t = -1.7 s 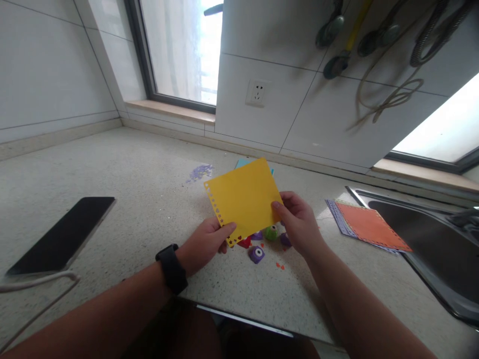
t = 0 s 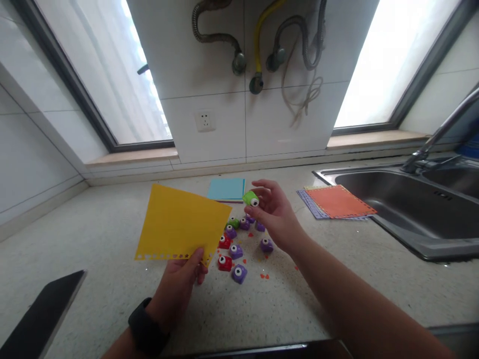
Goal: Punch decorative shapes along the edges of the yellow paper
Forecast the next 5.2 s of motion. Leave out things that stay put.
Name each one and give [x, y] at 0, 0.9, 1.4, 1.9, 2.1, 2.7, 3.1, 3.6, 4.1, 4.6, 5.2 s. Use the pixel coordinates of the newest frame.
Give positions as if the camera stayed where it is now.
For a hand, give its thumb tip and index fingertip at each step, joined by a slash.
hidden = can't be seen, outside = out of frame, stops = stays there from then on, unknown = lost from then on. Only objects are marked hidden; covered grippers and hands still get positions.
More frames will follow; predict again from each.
yellow paper sheet: [183, 224] [176, 231] [175, 232] [178, 231] [179, 230] [188, 223] [193, 221] [192, 221] stops
green craft punch: [251, 199] [252, 214] [247, 219] [244, 219] [240, 220] [226, 231] [215, 243] [209, 251] [209, 254] [209, 257] [207, 258]
left hand: [203, 247]/[202, 255] [203, 248]/[200, 257] [205, 249]/[202, 259] [205, 250]/[202, 259] [205, 250]/[203, 262] [205, 249]/[204, 271] [208, 251]/[207, 262] [208, 253]/[205, 270] [208, 253]/[208, 266] [208, 254]/[207, 268] [208, 255]/[207, 271]
right hand: [245, 210]/[254, 189] [239, 233]/[252, 209] [235, 238]/[248, 216] [231, 238]/[241, 216] [229, 237]/[236, 216] [222, 237]/[224, 229] [215, 243]/[218, 246] [213, 245]/[216, 249] [211, 248]/[218, 255] [211, 250]/[217, 256] [209, 252]/[220, 258]

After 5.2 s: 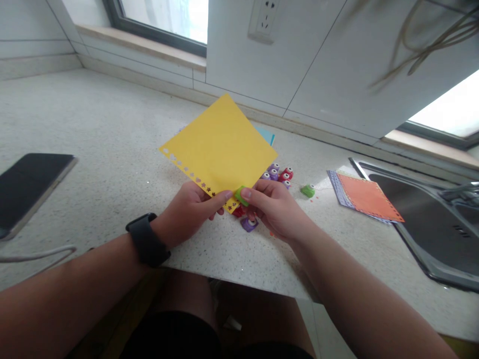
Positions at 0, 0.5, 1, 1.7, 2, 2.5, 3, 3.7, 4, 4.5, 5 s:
yellow paper sheet: [220, 152] [219, 147] [217, 147] [217, 144] [211, 145] [212, 145] [221, 151] [239, 167] [240, 167] [236, 169] [212, 149]
green craft punch: [242, 195] [242, 195] [242, 194] [242, 194] [243, 192] [264, 179] [265, 193] [263, 195] stops
left hand: [230, 193]/[224, 209] [230, 194]/[224, 206] [230, 193]/[224, 205] [231, 194]/[225, 202] [230, 193]/[225, 201] [226, 188]/[223, 199] [222, 185]/[227, 184] [223, 192]/[228, 193] [226, 192]/[236, 188] [232, 194]/[238, 188] [221, 180]/[217, 180]
right hand: [239, 191]/[244, 202] [240, 189]/[244, 201] [240, 189]/[244, 201] [238, 191]/[239, 198] [241, 188]/[244, 201] [261, 173]/[259, 184] [260, 197]/[265, 203] [266, 189]/[260, 192] [281, 162]/[277, 184] [269, 173]/[266, 177] [308, 156]/[301, 156]

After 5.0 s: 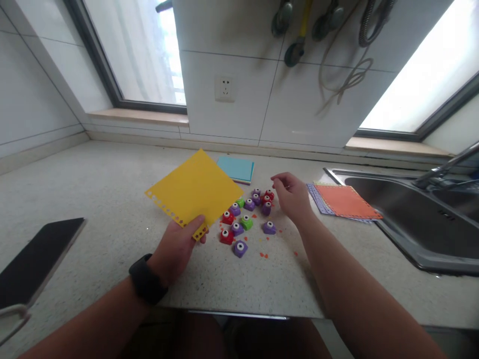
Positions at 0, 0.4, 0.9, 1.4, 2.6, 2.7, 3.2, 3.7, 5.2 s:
yellow paper sheet: [196, 191] [193, 191] [192, 192] [194, 191] [214, 198] [213, 198] [196, 193] [204, 194] [208, 194]
left hand: [206, 215]/[204, 215] [208, 218]/[204, 211] [208, 218]/[203, 205] [208, 218]/[204, 204] [217, 225]/[215, 207] [217, 225]/[215, 208] [208, 216]/[205, 205] [208, 216]/[209, 212] [206, 216]/[208, 207]
right hand: [275, 181]/[271, 181] [263, 192]/[262, 194] [255, 197]/[254, 197] [250, 202]/[250, 202] [253, 204]/[251, 208] [252, 204]/[252, 207] [251, 201]/[253, 206] [245, 214]/[246, 215] [247, 208]/[251, 207]

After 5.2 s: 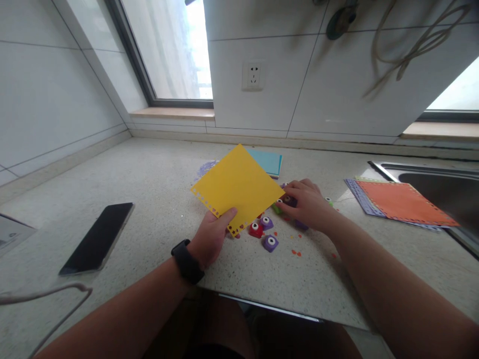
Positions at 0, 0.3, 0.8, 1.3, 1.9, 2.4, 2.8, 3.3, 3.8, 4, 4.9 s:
yellow paper sheet: [238, 187] [225, 182] [223, 182] [222, 182] [220, 183] [223, 183] [232, 186] [223, 185] [216, 187] stops
purple craft punch: hidden hidden hidden hidden [281, 195] [281, 195] [288, 188] [301, 174] [300, 195] [300, 195] [295, 196]
left hand: [237, 209]/[238, 201] [231, 203]/[230, 199] [230, 203]/[229, 199] [230, 204]/[228, 199] [231, 205]/[229, 199] [232, 206]/[231, 201] [238, 210]/[238, 207] [240, 210]/[235, 211] [236, 209]/[231, 207] stops
right hand: [277, 203]/[281, 202] [280, 197]/[280, 195] [275, 204]/[272, 202] [277, 202]/[267, 198] [296, 192]/[295, 187] [279, 198]/[274, 195] [278, 197]/[280, 203] [308, 169]/[303, 171] [285, 209]/[299, 189] [285, 209]/[298, 190] [282, 208]/[291, 190]

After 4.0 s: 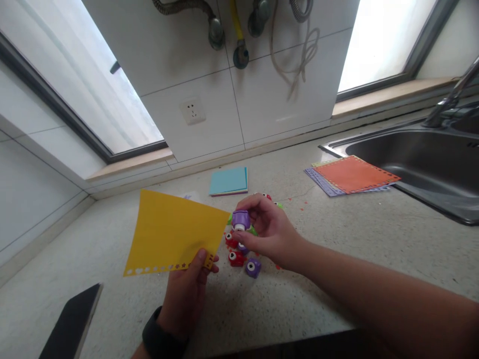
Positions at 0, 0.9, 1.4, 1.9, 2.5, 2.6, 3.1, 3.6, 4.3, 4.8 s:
yellow paper sheet: [176, 233] [177, 232] [178, 229] [185, 226] stops
purple craft punch: [240, 219] [238, 221] [232, 223] [226, 232] [218, 247] [218, 247] [217, 254] stops
left hand: [204, 249]/[201, 245] [206, 249]/[201, 245] [207, 248]/[204, 246] [209, 247]/[210, 249] [206, 251]/[211, 251] [206, 252]/[212, 250] [209, 252]/[214, 254] [210, 253]/[216, 252] [210, 253]/[216, 251] [211, 253]/[217, 249]
right hand: [232, 239]/[241, 214] [230, 239]/[237, 215] [225, 233]/[225, 221] [221, 235]/[224, 234] [214, 248]/[219, 250] [213, 248]/[220, 253] [212, 251]/[222, 260] [211, 252]/[222, 259] stops

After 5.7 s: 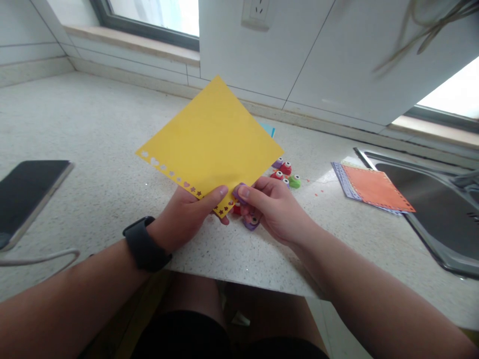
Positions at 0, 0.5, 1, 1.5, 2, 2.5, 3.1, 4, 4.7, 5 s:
yellow paper sheet: [211, 145] [212, 144] [211, 146] [202, 144] [204, 151] [216, 155] [217, 156] [232, 166] [239, 161] [240, 161]
purple craft punch: [239, 192] [240, 192] [239, 193] [244, 188] [267, 181] [262, 194] hidden hidden hidden hidden
left hand: [232, 188]/[238, 187] [234, 188]/[239, 187] [233, 190]/[237, 188] [229, 187]/[232, 182] [225, 187]/[227, 181] [230, 192]/[231, 177] [229, 190]/[228, 178] [236, 192]/[236, 181] [234, 192]/[239, 196] [228, 185]/[232, 193]
right hand: [236, 187]/[239, 199] [236, 188]/[238, 199] [236, 188]/[239, 199] [242, 184]/[244, 194] [263, 178]/[260, 186] [260, 198]/[258, 199] [258, 196]/[260, 201] [272, 169]/[269, 176] [275, 167]/[271, 171] [274, 167]/[270, 172]

